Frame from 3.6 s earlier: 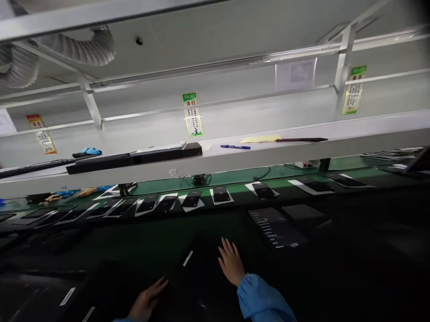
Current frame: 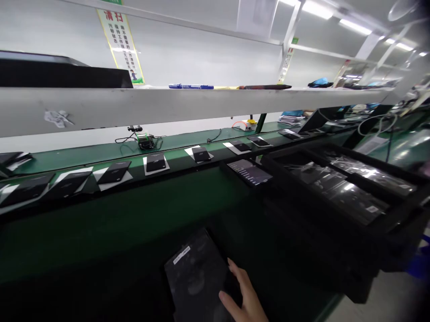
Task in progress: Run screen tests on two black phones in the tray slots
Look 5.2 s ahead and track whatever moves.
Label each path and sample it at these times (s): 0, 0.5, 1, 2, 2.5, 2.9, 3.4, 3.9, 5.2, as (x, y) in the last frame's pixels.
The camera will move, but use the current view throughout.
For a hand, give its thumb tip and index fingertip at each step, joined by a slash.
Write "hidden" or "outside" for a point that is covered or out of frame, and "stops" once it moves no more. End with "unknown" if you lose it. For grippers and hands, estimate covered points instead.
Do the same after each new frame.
black tablet with handwriting on its screen film: (202, 284) (202, 286) (187, 287) (193, 287) (193, 286) (193, 283) (192, 278) stops
black tablet with two white stickers: hidden hidden (109, 318) outside stops
right hand: (224, 287)/(226, 260) (227, 289)/(219, 274) (210, 261)/(205, 243) (195, 225)/(194, 214) (196, 225)/(193, 213) (196, 225)/(193, 213) (195, 225)/(193, 214) (194, 226)/(194, 214) (195, 232)/(198, 215)

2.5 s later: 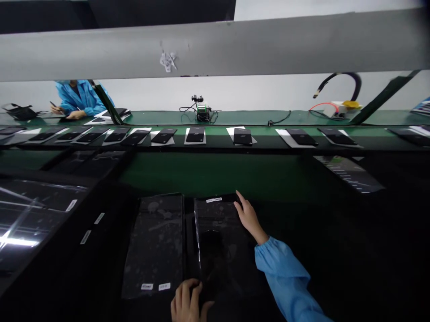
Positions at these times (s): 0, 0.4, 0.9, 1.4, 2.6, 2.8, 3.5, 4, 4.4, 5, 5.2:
right hand: (236, 201)/(235, 190) (236, 202)/(235, 190) (236, 201)/(235, 191) (235, 201)/(236, 192) (235, 207)/(240, 194) (236, 206)/(239, 194) (237, 206)/(239, 195) (237, 206)/(239, 195) (239, 205)/(240, 194) (257, 251)/(262, 226) (258, 247)/(263, 225)

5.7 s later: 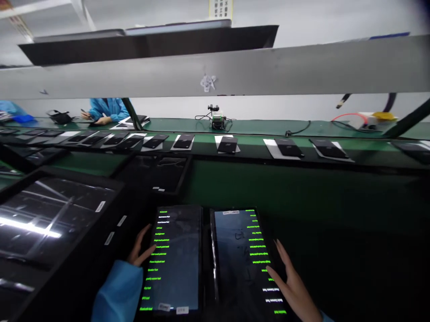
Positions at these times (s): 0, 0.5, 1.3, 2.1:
left hand: (153, 240)/(150, 225) (154, 231)/(152, 226) (155, 227)/(155, 224) (175, 219)/(174, 212)
right hand: (272, 264)/(280, 241) (272, 261)/(278, 240) (281, 261)/(281, 242) (264, 208)/(263, 205)

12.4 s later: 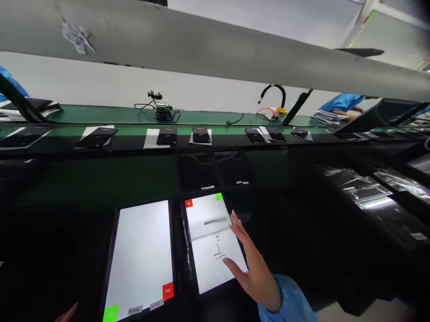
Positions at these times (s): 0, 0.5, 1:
right hand: (228, 252)/(230, 223) (227, 206)/(228, 191) (239, 225)/(239, 213)

